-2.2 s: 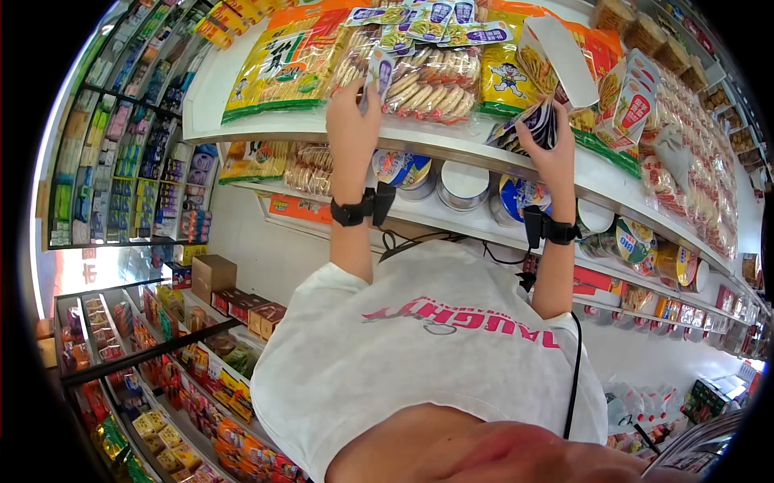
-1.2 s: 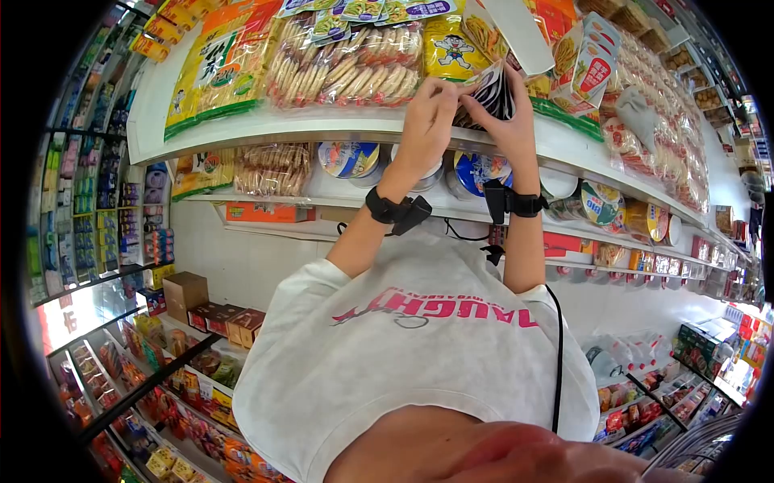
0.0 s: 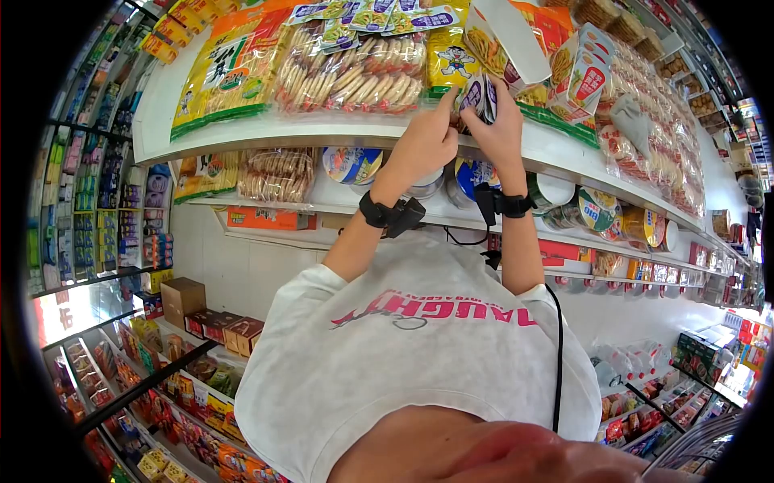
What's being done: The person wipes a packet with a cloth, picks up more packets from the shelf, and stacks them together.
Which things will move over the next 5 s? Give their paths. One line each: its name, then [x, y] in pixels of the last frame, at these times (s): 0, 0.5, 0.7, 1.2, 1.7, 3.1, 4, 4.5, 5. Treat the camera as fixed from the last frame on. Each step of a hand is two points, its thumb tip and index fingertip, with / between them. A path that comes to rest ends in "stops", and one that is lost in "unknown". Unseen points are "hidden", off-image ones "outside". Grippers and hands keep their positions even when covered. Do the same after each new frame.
stack of purple and white snack packets: [478, 99] [471, 95] [478, 98] [505, 104] [517, 109] [516, 111] [490, 112] [470, 93] [494, 98]
left hand: [452, 128]/[454, 87] [442, 125]/[441, 84] [448, 120]/[447, 89] [475, 104]/[461, 90] [494, 103]/[485, 97] [473, 117]/[449, 89] [472, 148]/[464, 111] [472, 146]/[468, 109] [483, 134]/[476, 98]
right hand: [465, 105]/[484, 79] [451, 112]/[474, 81] [460, 107]/[481, 82] [499, 100]/[530, 79] [521, 105]/[543, 90] [506, 111]/[532, 99] [481, 114]/[501, 97] [458, 110]/[485, 82] [466, 127]/[506, 83]

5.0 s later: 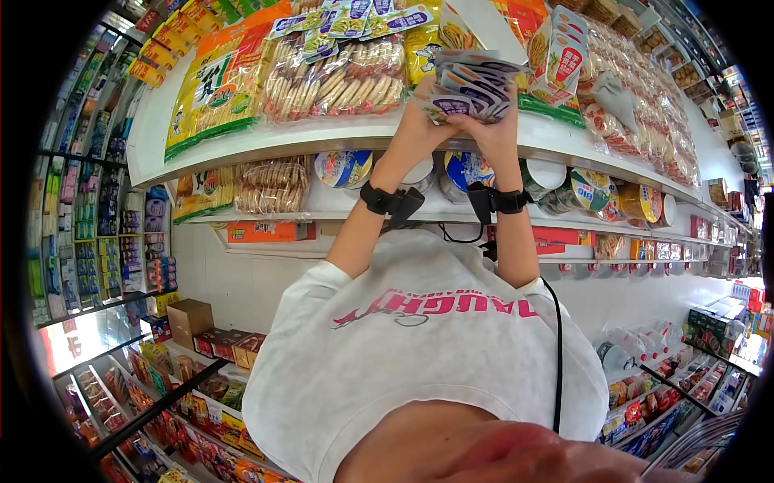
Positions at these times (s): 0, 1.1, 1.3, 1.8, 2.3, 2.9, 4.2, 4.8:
stack of purple and white snack packets: [472, 87] [467, 89] [469, 89] [462, 82] [461, 85] [461, 87] [455, 78] [426, 71]
left hand: [465, 123]/[455, 89] [473, 130]/[439, 59] [471, 138]/[441, 54] [470, 129]/[432, 55] [473, 131]/[433, 55] [468, 131]/[440, 63] [464, 111]/[437, 69] [447, 98]/[425, 62]
right hand: [447, 117]/[482, 71] [446, 123]/[481, 65] [443, 121]/[479, 68] [440, 108]/[480, 65] [457, 114]/[495, 57] [450, 97]/[499, 59] [444, 127]/[484, 79] [413, 110]/[452, 59]

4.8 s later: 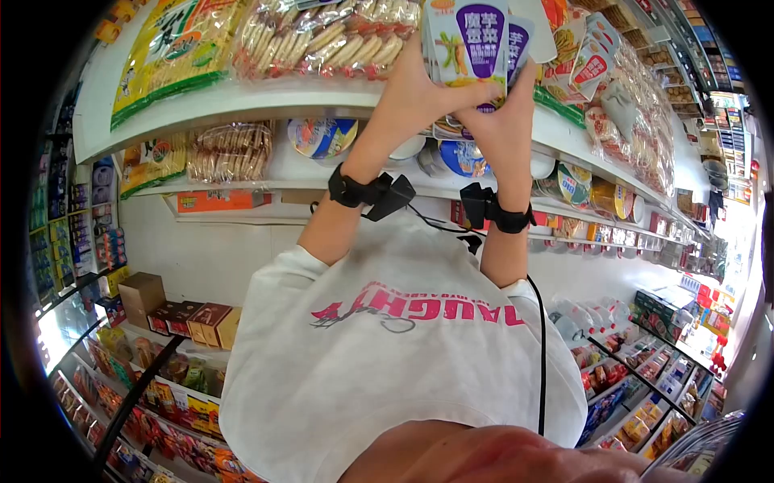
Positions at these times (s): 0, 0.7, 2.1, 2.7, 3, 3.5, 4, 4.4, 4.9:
stack of purple and white snack packets: [474, 51] [416, 116] [285, 106] [236, 144] [233, 141] [234, 130] [218, 129] [235, 128] [235, 130]
purple and white snack packet: hidden hidden [292, 73] [225, 93] [247, 85] [265, 48] [216, 54] stops
purple and white snack packet: hidden hidden [389, 158] [325, 143] [320, 139] [306, 127] [288, 111] [303, 90] [313, 77]
left hand: [496, 91]/[473, 40] [405, 95]/[407, 84] [289, 106]/[305, 89] [226, 145]/[236, 124] [221, 151]/[230, 130] [212, 140]/[226, 116] [204, 137]/[204, 118] [219, 126]/[224, 107] [217, 125]/[223, 107]
right hand: [447, 92]/[505, 45] [428, 101]/[459, 68] [317, 88]/[335, 73] [251, 95]/[258, 81] [274, 75]/[276, 67] [296, 39]/[297, 24] [245, 101]/[255, 57] [266, 121]/[264, 89] [288, 76]/[290, 68]

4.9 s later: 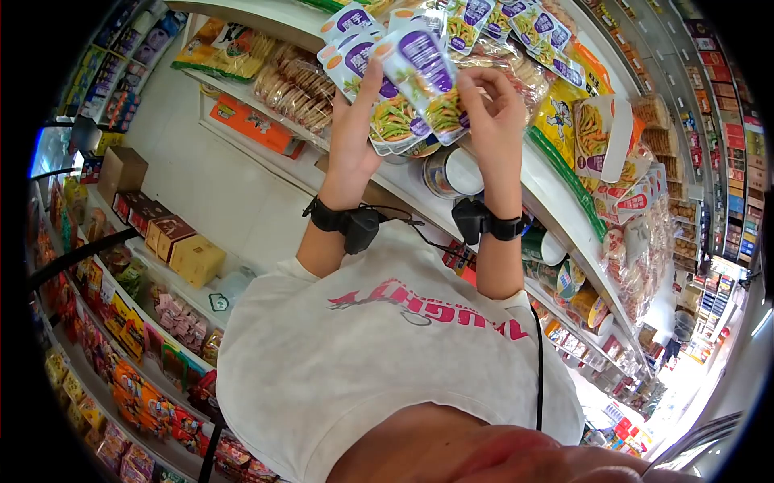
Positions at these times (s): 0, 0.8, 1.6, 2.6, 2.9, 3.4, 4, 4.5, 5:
stack of purple and white snack packets: [381, 82] [379, 77] [439, 102] [483, 133] stops
purple and white snack packet: [424, 80] [432, 46] [432, 46] hidden hidden hidden hidden hidden hidden
left hand: [377, 67]/[379, 55] [387, 62]/[377, 48] [418, 70]/[438, 63] [473, 117]/[471, 96] [468, 121]/[470, 111] [477, 130]/[476, 106] [474, 109]/[485, 90] [471, 104]/[467, 86] [470, 105]/[470, 92]
right hand: [462, 80]/[462, 73] [477, 63]/[489, 43] [472, 108]/[494, 83] [544, 137]/[554, 118] [542, 136]/[550, 117] [541, 136]/[549, 117] [538, 135]/[544, 113] [549, 141]/[550, 121] [548, 141]/[551, 124]

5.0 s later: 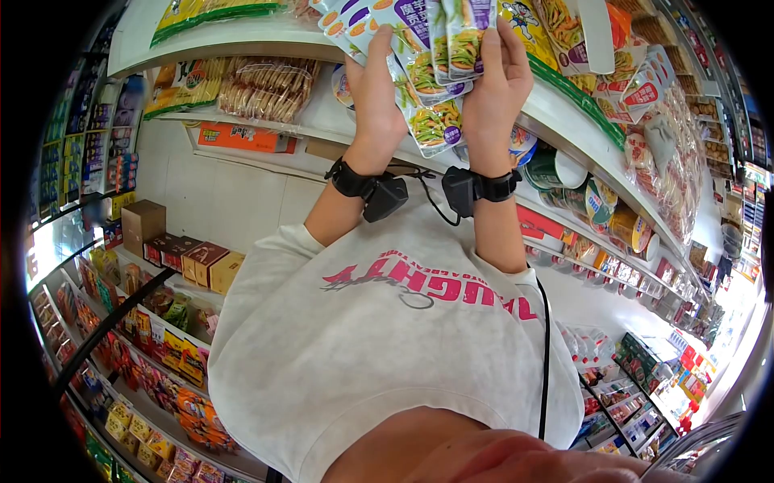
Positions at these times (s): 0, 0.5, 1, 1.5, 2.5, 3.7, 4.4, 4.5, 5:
stack of purple and white snack packets: [417, 58] [410, 47] [405, 44] [408, 45] [394, 47] [405, 49] [385, 50] [386, 50] [406, 55]
left hand: [383, 32]/[385, 21] [389, 33]/[383, 22] [414, 32]/[390, 15] [407, 27]/[398, 13] [380, 23]/[392, 16] [395, 26]/[379, 6] [354, 20]/[366, 10] [346, 18]/[362, 9] [390, 28]/[370, 5]
right hand: [492, 36]/[493, 19] [463, 34]/[469, 20] [438, 40]/[451, 22] [462, 37]/[470, 15] [546, 56]/[565, 35] [444, 66]/[464, 26] [434, 119]/[434, 78] [438, 115]/[437, 79] [448, 86]/[429, 82]

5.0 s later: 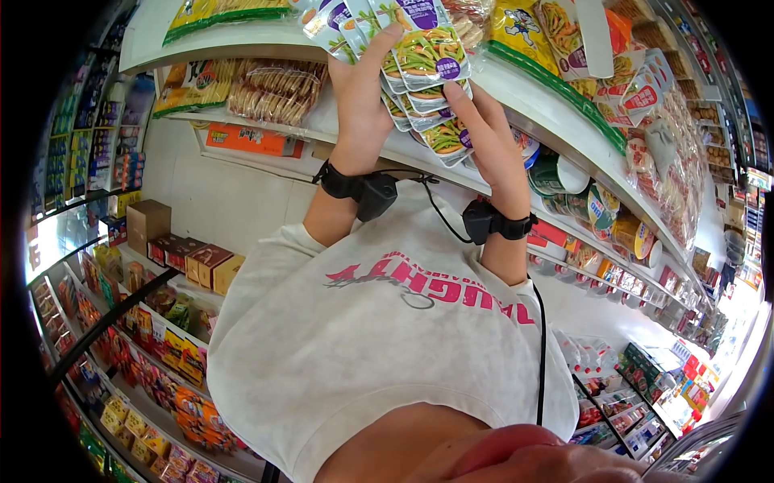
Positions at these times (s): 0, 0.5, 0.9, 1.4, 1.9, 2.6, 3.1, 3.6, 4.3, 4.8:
stack of purple and white snack packets: [411, 58] [411, 63] [425, 75] [378, 41] [472, 70] [483, 77] [475, 73] [455, 72] [483, 70] [491, 73]
left hand: [396, 32]/[377, 11] [372, 26]/[366, 10] [393, 36]/[387, 17] [355, 29]/[352, 12] [453, 64]/[436, 36] [452, 51]/[449, 33] [405, 34]/[430, 26] [400, 32]/[397, 15] [446, 50]/[427, 29] [441, 47]/[442, 28]
right hand: [451, 87]/[433, 85] [456, 103]/[443, 90] [453, 106]/[444, 90] [511, 97]/[497, 85] [520, 82]/[515, 63] [523, 86]/[514, 68] [517, 86]/[508, 70] [501, 86]/[492, 70] [534, 91]/[523, 73] [527, 89]/[521, 72]

